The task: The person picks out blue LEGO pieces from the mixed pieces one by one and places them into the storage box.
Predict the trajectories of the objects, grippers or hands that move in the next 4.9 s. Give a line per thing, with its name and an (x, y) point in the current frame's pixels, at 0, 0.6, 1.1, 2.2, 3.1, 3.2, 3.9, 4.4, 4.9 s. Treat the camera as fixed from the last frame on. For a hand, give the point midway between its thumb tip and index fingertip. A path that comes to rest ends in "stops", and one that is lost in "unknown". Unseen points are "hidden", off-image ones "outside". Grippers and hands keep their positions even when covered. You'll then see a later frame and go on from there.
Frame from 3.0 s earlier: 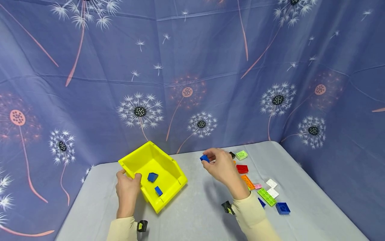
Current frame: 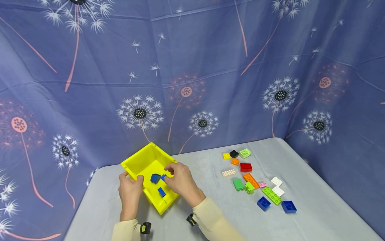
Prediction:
right hand: (167, 176) (167, 175) (182, 168) (232, 179) (257, 192) (259, 193) (265, 202) (264, 206) (263, 207)

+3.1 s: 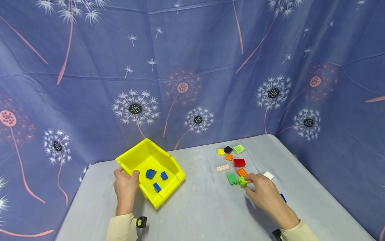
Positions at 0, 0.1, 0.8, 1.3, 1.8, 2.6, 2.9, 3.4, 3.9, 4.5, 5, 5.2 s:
square blue LEGO brick: (257, 196) (257, 196) (257, 196) (255, 196) (253, 196) (254, 196) (254, 195) (252, 190) (247, 185) (240, 180) (228, 175) (224, 175)
right hand: (251, 186) (252, 187) (258, 195) (256, 199) (256, 200) (256, 200) (257, 200) (254, 193) (249, 189) (241, 183) (229, 177) (225, 177)

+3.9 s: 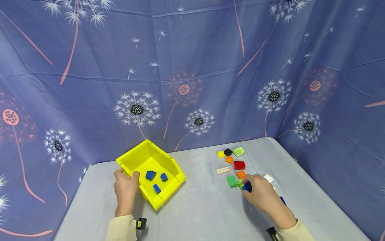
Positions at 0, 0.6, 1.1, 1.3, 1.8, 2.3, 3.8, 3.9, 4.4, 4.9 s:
square blue LEGO brick: (247, 187) (240, 182) (229, 177) (225, 176) (215, 174) (204, 171) (176, 164) (174, 163) (167, 162) (161, 162)
right hand: (249, 191) (242, 185) (229, 179) (225, 178) (213, 176) (203, 172) (174, 165) (172, 165) (166, 164) (161, 164)

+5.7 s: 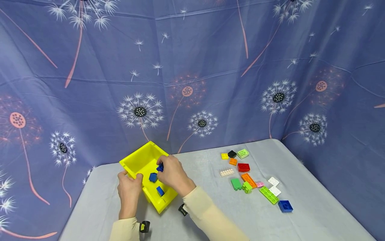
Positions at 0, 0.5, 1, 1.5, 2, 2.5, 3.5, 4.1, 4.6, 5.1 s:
square blue LEGO brick: (161, 168) (159, 170) (159, 175) (158, 181) stops
right hand: (160, 170) (160, 172) (160, 173) (160, 173) (169, 168) (185, 166) (228, 173) (261, 182) (277, 193) (280, 202)

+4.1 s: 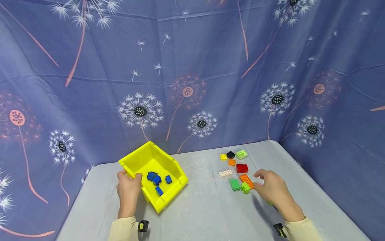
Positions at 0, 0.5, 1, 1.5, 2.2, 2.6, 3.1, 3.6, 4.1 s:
square blue LEGO brick: hidden hidden hidden (282, 203) (282, 205) (283, 203) (283, 200) (278, 192) (265, 180)
right hand: (260, 183) (275, 194) (278, 202) (285, 209) (286, 210) (287, 209) (286, 204) (280, 195) (266, 184)

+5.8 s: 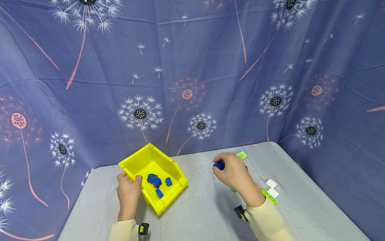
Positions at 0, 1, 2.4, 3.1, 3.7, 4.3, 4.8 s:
square blue LEGO brick: (219, 165) (198, 164) (169, 160) (160, 167) (156, 172) (157, 173) (163, 189)
right hand: (218, 167) (196, 166) (168, 162) (160, 170) (158, 175) stops

